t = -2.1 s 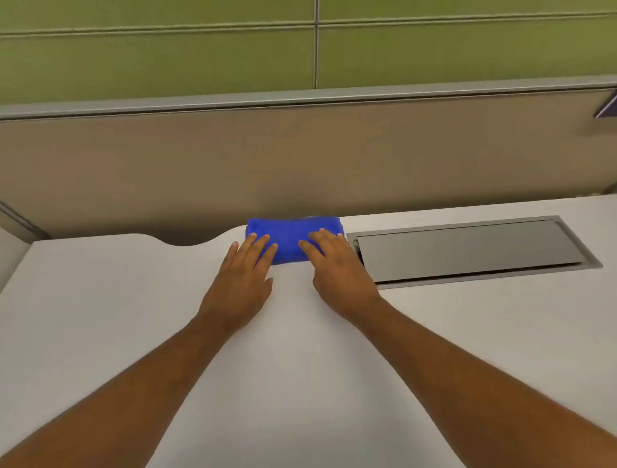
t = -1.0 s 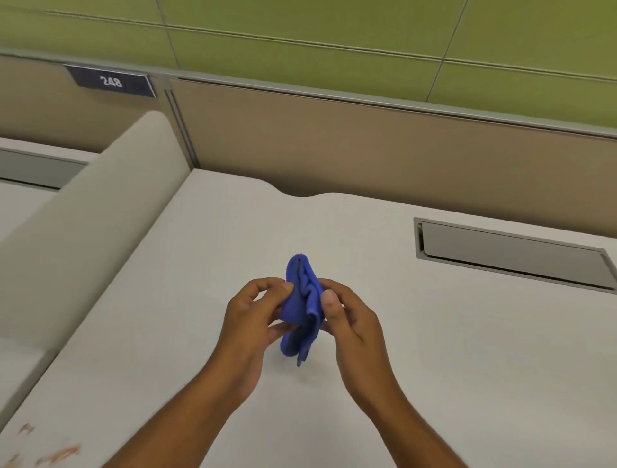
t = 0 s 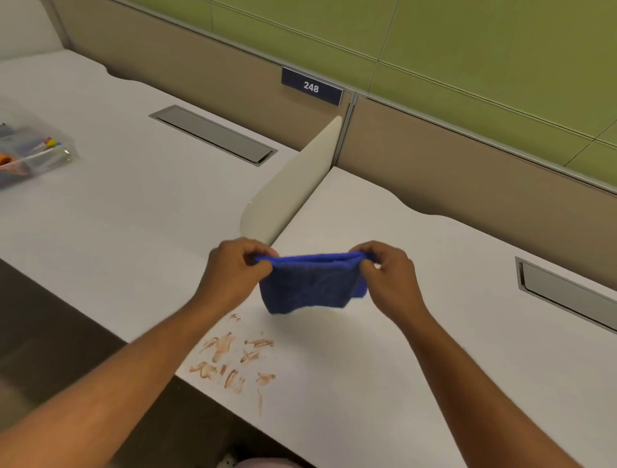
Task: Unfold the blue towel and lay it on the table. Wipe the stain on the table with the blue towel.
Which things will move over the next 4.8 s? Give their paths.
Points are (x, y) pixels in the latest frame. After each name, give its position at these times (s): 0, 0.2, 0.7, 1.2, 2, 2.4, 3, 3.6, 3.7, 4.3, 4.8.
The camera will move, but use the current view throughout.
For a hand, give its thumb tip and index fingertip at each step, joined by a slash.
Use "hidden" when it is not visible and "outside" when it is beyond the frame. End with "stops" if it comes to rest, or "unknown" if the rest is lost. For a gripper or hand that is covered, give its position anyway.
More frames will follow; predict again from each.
blue towel: (312, 283) (294, 264) (272, 323) (282, 360) (284, 360) (292, 340) (291, 328) (248, 335) (251, 346) (269, 386) (242, 385)
left hand: (265, 264)/(277, 258) (245, 261)/(257, 254) (225, 365)/(240, 353) (238, 431)/(245, 415) (281, 444)/(234, 424) (287, 433)/(229, 425) (313, 425)/(255, 434) (335, 416)/(263, 461) (337, 415)/(264, 457) (337, 421)/outside (334, 420)/(267, 465)
right hand: (366, 264)/(349, 258) (347, 269)/(331, 258) (318, 362)/(302, 354) (333, 410)/(320, 404) (257, 375)/(246, 346) (265, 352)/(256, 320) (278, 347)/(258, 330) (218, 357)/(211, 319) (225, 373)/(211, 341) (255, 420)/(227, 386) (228, 416)/(199, 397)

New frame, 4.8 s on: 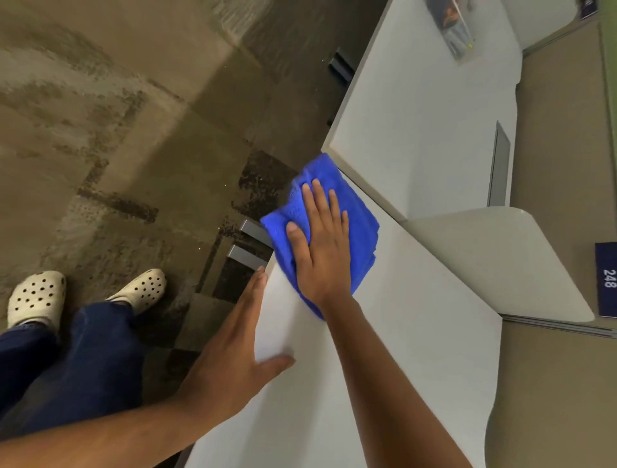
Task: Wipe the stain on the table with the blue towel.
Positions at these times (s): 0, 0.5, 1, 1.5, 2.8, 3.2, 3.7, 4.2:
blue towel: (323, 231) (370, 233) (344, 226) (372, 247) (356, 242) (326, 232) (388, 234) (378, 224)
right hand: (294, 218)/(308, 185) (357, 222)/(367, 200) (321, 204)/(345, 185) (357, 231)/(377, 212) (334, 229)/(349, 202) (300, 216)/(319, 188) (384, 205)/(379, 223) (371, 196)/(366, 214)

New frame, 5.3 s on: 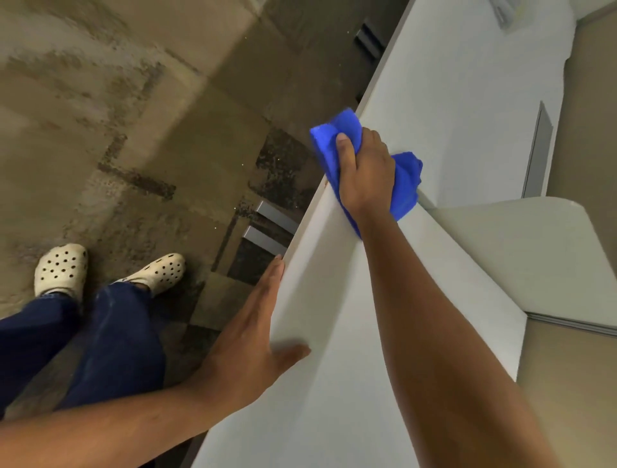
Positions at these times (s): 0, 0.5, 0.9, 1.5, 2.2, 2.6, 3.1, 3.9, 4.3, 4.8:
blue towel: (365, 170) (328, 196) (328, 204) (326, 188) (348, 180) (333, 195) (342, 157) (371, 180) (385, 187) (335, 222)
left hand: (317, 342)/(281, 257) (312, 342)/(266, 254) (313, 337)/(274, 263) (306, 334)/(285, 287) unknown
right hand: (349, 131)/(349, 145) (294, 220)/(301, 214) (297, 236)/(296, 219) (297, 212)/(303, 195) (316, 168)/(345, 130) (298, 215)/(299, 212) (321, 141)/(331, 162) (369, 151)/(363, 170) (375, 143)/(379, 162) (286, 220)/(326, 177)

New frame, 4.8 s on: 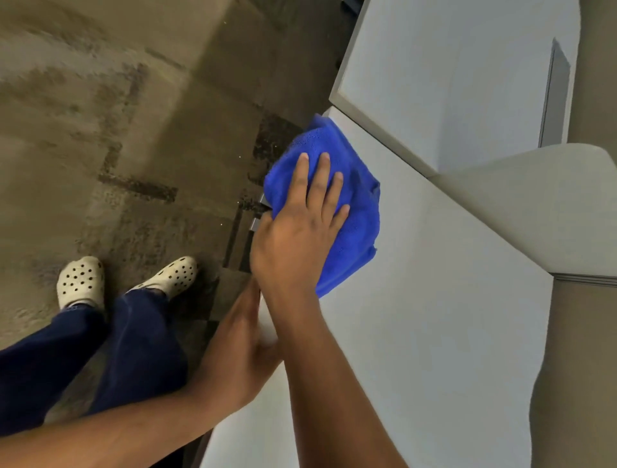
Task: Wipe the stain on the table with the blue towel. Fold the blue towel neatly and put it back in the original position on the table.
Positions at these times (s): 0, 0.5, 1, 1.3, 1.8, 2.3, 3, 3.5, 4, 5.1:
blue towel: (325, 205) (347, 152) (411, 177) (356, 176) (338, 193) (384, 171) (411, 227) (348, 151) (326, 218) (348, 201)
left hand: (297, 331)/(280, 281) (315, 327)/(279, 259) (305, 319)/(267, 256) (307, 326)/(273, 262) (308, 328)/(270, 262) (310, 328)/(279, 262) (308, 329)/(275, 263) (310, 330)/(279, 264) (315, 334)/(285, 268) (327, 285)/(329, 264)
right hand: (274, 209)/(309, 157) (315, 120)/(315, 125) (397, 141)/(389, 168) (317, 144)/(358, 131) (283, 190)/(332, 139) (367, 150)/(375, 138) (390, 204)/(421, 187) (311, 125)/(314, 111) (270, 237)/(313, 181) (361, 280)/(378, 276)

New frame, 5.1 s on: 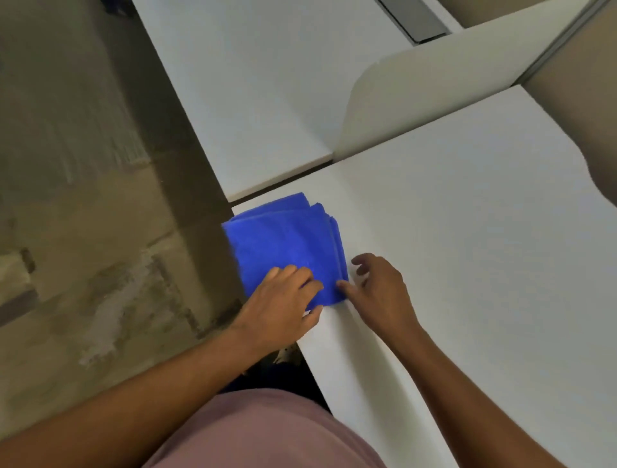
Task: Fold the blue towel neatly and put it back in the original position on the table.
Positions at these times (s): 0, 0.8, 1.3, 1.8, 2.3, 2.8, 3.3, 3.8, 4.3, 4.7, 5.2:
blue towel: (286, 250) (285, 250) (287, 246) (282, 243) (363, 267) (369, 277) (364, 274) (378, 254) (354, 248) (350, 269) (351, 268)
left hand: (318, 306)/(313, 291) (321, 243)/(331, 246) (320, 248)/(332, 245) (320, 252)/(328, 230) (315, 237)/(326, 215) (386, 266)/(408, 263) (399, 234)/(399, 237) (362, 214)/(370, 211) (343, 218)/(348, 218) (366, 212)/(366, 211) (364, 223)/(365, 219)
right hand: (339, 280)/(351, 263) (364, 276)/(363, 264) (338, 256)/(343, 256) (329, 248)/(337, 242) (429, 290)/(438, 280) (403, 287)/(424, 281) (427, 278)/(424, 280) (408, 304)/(411, 297) (375, 315)/(376, 310) (407, 270)/(406, 266) (404, 266)/(409, 264)

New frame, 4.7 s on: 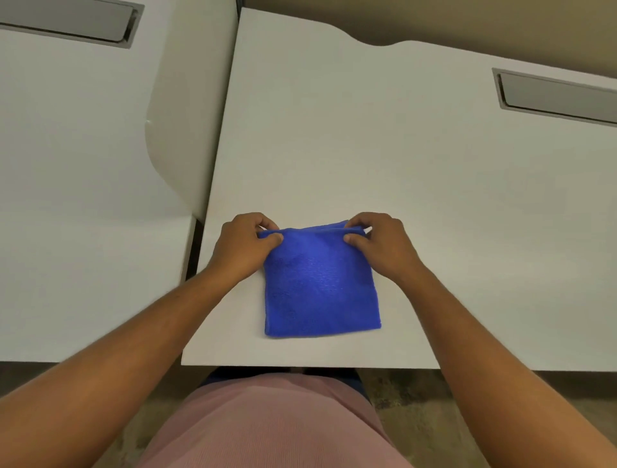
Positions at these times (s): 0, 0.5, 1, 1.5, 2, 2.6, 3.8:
blue towel: (320, 282) (320, 280) (313, 228) (312, 236) (309, 219) (318, 211) (459, 60)
left hand: (280, 233)/(276, 231) (287, 242)/(283, 236) (265, 259)/(268, 254) (263, 261)/(263, 250) (270, 196)/(265, 190) (286, 233)/(302, 208) (445, 42)/(427, 37)
right hand: (350, 235)/(346, 233) (345, 234)/(345, 229) (364, 277)/(358, 269) (358, 269)/(360, 254) (357, 212)/(358, 194) (352, 234)/(339, 212) (484, 55)/(494, 43)

